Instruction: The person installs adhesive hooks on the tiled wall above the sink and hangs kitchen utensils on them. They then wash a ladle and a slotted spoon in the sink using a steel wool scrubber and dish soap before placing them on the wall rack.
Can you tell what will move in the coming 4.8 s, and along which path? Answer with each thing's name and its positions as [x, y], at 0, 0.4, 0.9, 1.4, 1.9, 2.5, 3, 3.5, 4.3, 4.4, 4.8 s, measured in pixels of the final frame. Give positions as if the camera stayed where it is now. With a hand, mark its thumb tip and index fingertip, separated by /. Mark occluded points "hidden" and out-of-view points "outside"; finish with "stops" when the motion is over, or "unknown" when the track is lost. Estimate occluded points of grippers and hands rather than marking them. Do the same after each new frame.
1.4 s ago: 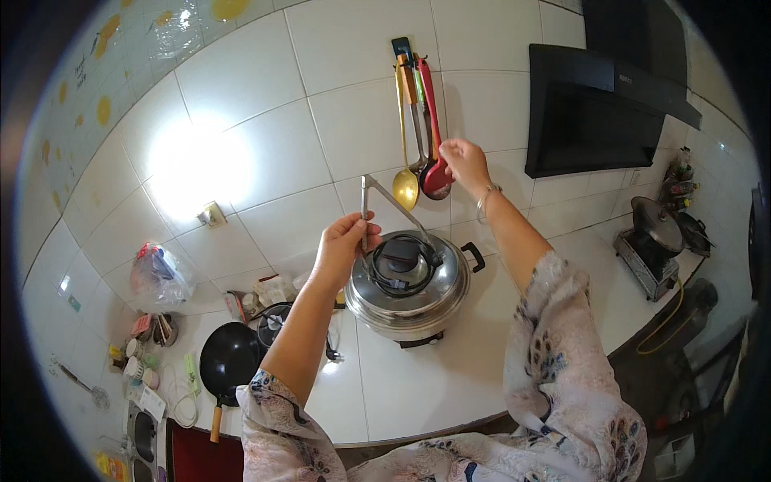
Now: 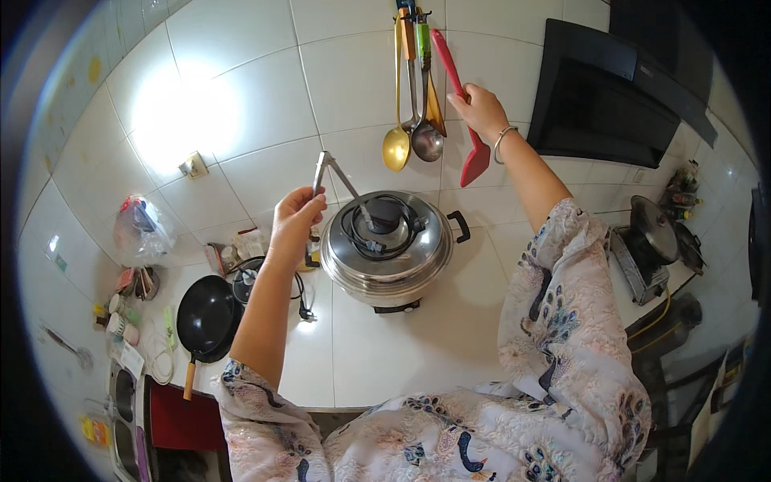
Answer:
metal tongs: [333, 175] [304, 195] [283, 208] [308, 212] [331, 171] [384, 94] [393, 73] [400, 82] [244, 157] [205, 187] [125, 358]
red silicone spatula: [465, 114] [455, 99] [447, 100] [460, 114] [474, 135] [550, 173] [544, 183] [542, 190] [472, 186] [448, 184] [355, 268]
steel ladle with green handle: [425, 96] [425, 96] [434, 99] [442, 119] [460, 133] [534, 164] [526, 172] [525, 181] [449, 186] [422, 194] [317, 294]
slotted spoon with orange handle: [412, 75] [412, 75] [412, 75] [412, 75] [412, 75] [412, 75] [412, 75] [389, 83] [238, 175] [200, 218] [152, 400]
left hand: [319, 198]/[324, 193] [297, 218]/[298, 214] [277, 230]/[280, 228] [305, 217]/[303, 218] [327, 160]/[332, 156] [384, 86]/[392, 85] [390, 73]/[394, 74] [398, 83]/[397, 90] [245, 156]/[246, 160] [207, 192]/[204, 198] [131, 365]/[134, 373]
right hand: [455, 96]/[462, 99] [439, 78]/[445, 80] [426, 80]/[433, 82] [428, 98]/[438, 104] [447, 112]/[454, 126] [530, 144]/[532, 158] [524, 155]/[526, 168] [520, 166]/[523, 182] [438, 163]/[442, 180] [411, 169]/[415, 186] [301, 218]/[300, 243]

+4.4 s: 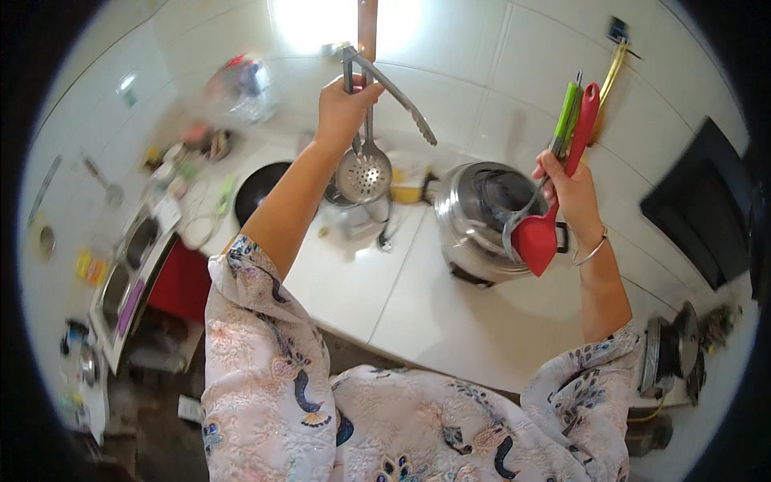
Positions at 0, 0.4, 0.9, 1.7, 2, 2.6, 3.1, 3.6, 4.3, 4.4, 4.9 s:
metal tongs: [381, 82] [244, 178] [161, 327] [193, 295] [256, 234] [243, 228] hidden hidden hidden hidden hidden
red silicone spatula: [563, 183] [491, 198] [385, 204] [381, 188] [357, 155] [312, 206] [328, 218] [313, 224] stops
steel ladle with green handle: [543, 178] [459, 200] [346, 213] [358, 206] [335, 163] [301, 214] [317, 227] [301, 234] stops
slotted spoon with orange handle: [366, 102] [252, 209] [169, 325] [182, 280] [234, 223] [295, 262] [301, 255] stops
left hand: [382, 87]/[375, 90] [252, 179]/[244, 188] [159, 316]/[163, 328] [177, 288]/[184, 289] [233, 236]/[233, 224] [281, 263]/[283, 249] [257, 263]/[264, 235] [200, 200]/[207, 188] unknown
right hand: [547, 157]/[542, 171] [479, 143]/[460, 160] [367, 129]/[343, 157] [347, 155]/[338, 153] [330, 148]/[328, 142] [313, 221]/[298, 221] [327, 223]/[315, 225] [225, 135]/[229, 145] unknown

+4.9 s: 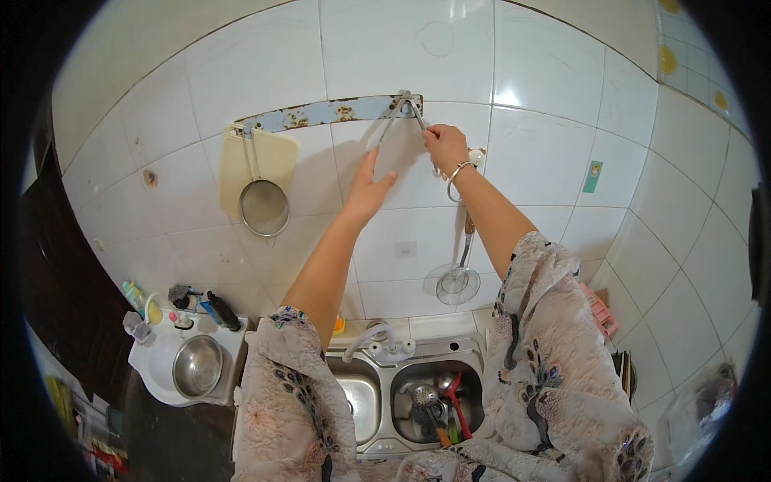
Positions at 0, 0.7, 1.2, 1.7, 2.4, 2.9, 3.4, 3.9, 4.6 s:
metal tongs: [400, 116] [404, 118] [404, 118] [378, 138] stops
red silicone spatula: [458, 405] [458, 405] [458, 405] [458, 405] [458, 405] [458, 405] [451, 400] [451, 387] [416, 355]
left hand: [393, 174]/[374, 149] [392, 181]/[374, 149] [394, 188]/[381, 160] [379, 197]/[370, 174] [371, 347]/[378, 344] [348, 414]/[356, 418] [359, 418]/[364, 420] [410, 407]/[410, 402] [405, 348]/[416, 340]
right hand: [427, 134]/[426, 135] [425, 137]/[430, 142] [427, 139]/[432, 146] [452, 138]/[456, 134] [478, 319]/[475, 313] [461, 435]/[473, 430] [461, 428]/[473, 424] [487, 420]/[485, 421] [499, 377]/[508, 355]

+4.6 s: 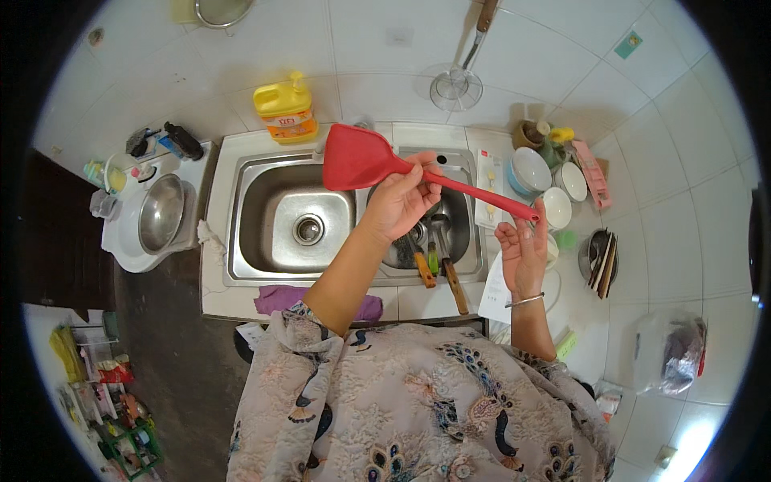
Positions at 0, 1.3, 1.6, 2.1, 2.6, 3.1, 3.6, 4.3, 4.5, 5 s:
red silicone spatula: [422, 176] [441, 48] [440, 34] [422, 60] stops
steel ladle with green handle: [430, 241] [430, 241] [430, 241] [430, 241] [430, 241] [426, 229] [439, 220] [294, 235] stops
left hand: [415, 166]/[430, 156] [339, 207]/[345, 206] [336, 209]/[343, 209] [334, 219]/[342, 218] [350, 241]/[356, 241] [367, 244]/[372, 245] [384, 239]/[390, 240] [302, 254]/[308, 250] [287, 258]/[295, 257] [289, 257]/[295, 254]
right hand: [524, 228]/[534, 203] [449, 9]/[439, 14] [448, 13]/[443, 21] [494, 133]/[484, 137] [446, 286]/[461, 271] [424, 249]/[433, 245] [435, 238]/[442, 236] [347, 155]/[353, 151] [347, 155]/[354, 150] [382, 232]/[385, 229]

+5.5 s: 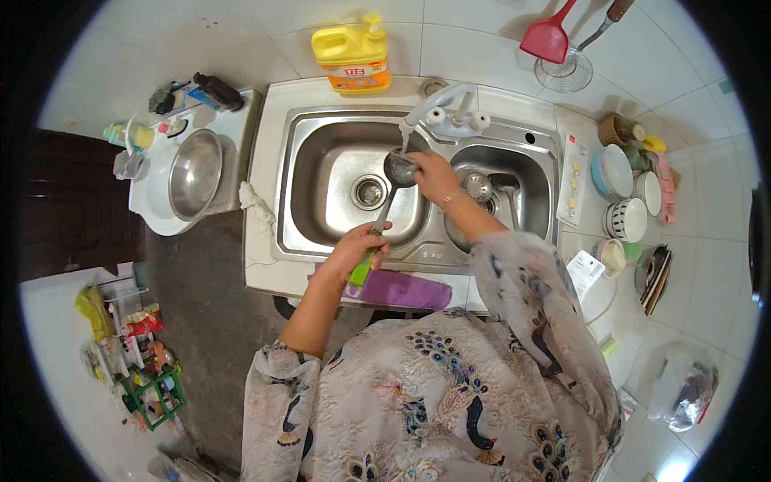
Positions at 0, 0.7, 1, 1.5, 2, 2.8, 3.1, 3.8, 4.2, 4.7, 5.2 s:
steel ladle with green handle: [383, 214] [376, 216] [381, 212] [365, 220] [367, 208] [363, 212] [365, 210] [380, 207] [379, 207] [374, 180] [355, 196]
grey scrubbing pad: [407, 166] [382, 161] [399, 150] [396, 160] [390, 153] [394, 156] [390, 176] [409, 152] [400, 158] [384, 174] [362, 185]
left hand: [383, 240]/[391, 226] [383, 244]/[388, 232] [390, 235]/[393, 223] [363, 249]/[375, 234] [363, 245]/[369, 227] [355, 250]/[367, 234] [353, 245]/[362, 227] [385, 239]/[393, 222] [384, 238]/[392, 234] [357, 229]/[363, 232] [329, 225]/[330, 239]
right hand: [422, 174]/[417, 160] [384, 170]/[383, 162] [402, 149]/[410, 143] [400, 164]/[392, 154] [391, 155]/[391, 154] [397, 161]/[392, 153] [391, 173]/[391, 171] [403, 158]/[406, 164] [398, 160]/[395, 171] [389, 160]/[388, 162] [373, 187]/[360, 182]

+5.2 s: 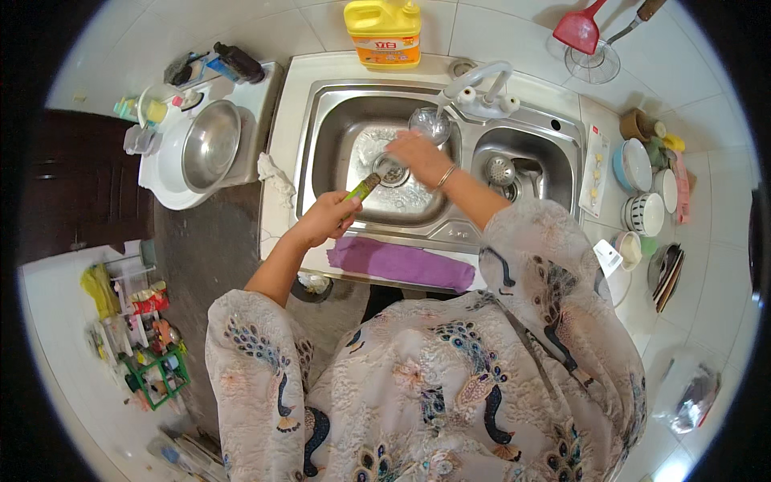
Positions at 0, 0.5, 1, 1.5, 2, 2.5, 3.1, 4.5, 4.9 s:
steel ladle with green handle: [388, 166] [384, 162] [390, 171] [386, 178] [393, 166] [387, 170] [382, 173] [379, 180] [386, 184]
grey scrubbing pad: [392, 158] [411, 141] [407, 146] [407, 158] [422, 156] [400, 156] [434, 135] [401, 135] [436, 127]
left hand: [358, 196]/[357, 211] [345, 193]/[348, 205] [371, 200]/[378, 203] [361, 187]/[374, 207] [368, 182]/[374, 202] [367, 201]/[360, 190] [346, 216]/[344, 195] [342, 225]/[341, 205] [348, 233]/[344, 213]
right hand: [402, 161]/[389, 155] [421, 144]/[414, 129] [415, 153]/[410, 146] [416, 159]/[408, 144] [418, 164]/[416, 152] [407, 165]/[395, 156] [432, 133]/[433, 129] [397, 137]/[403, 137] [438, 117]/[430, 121]

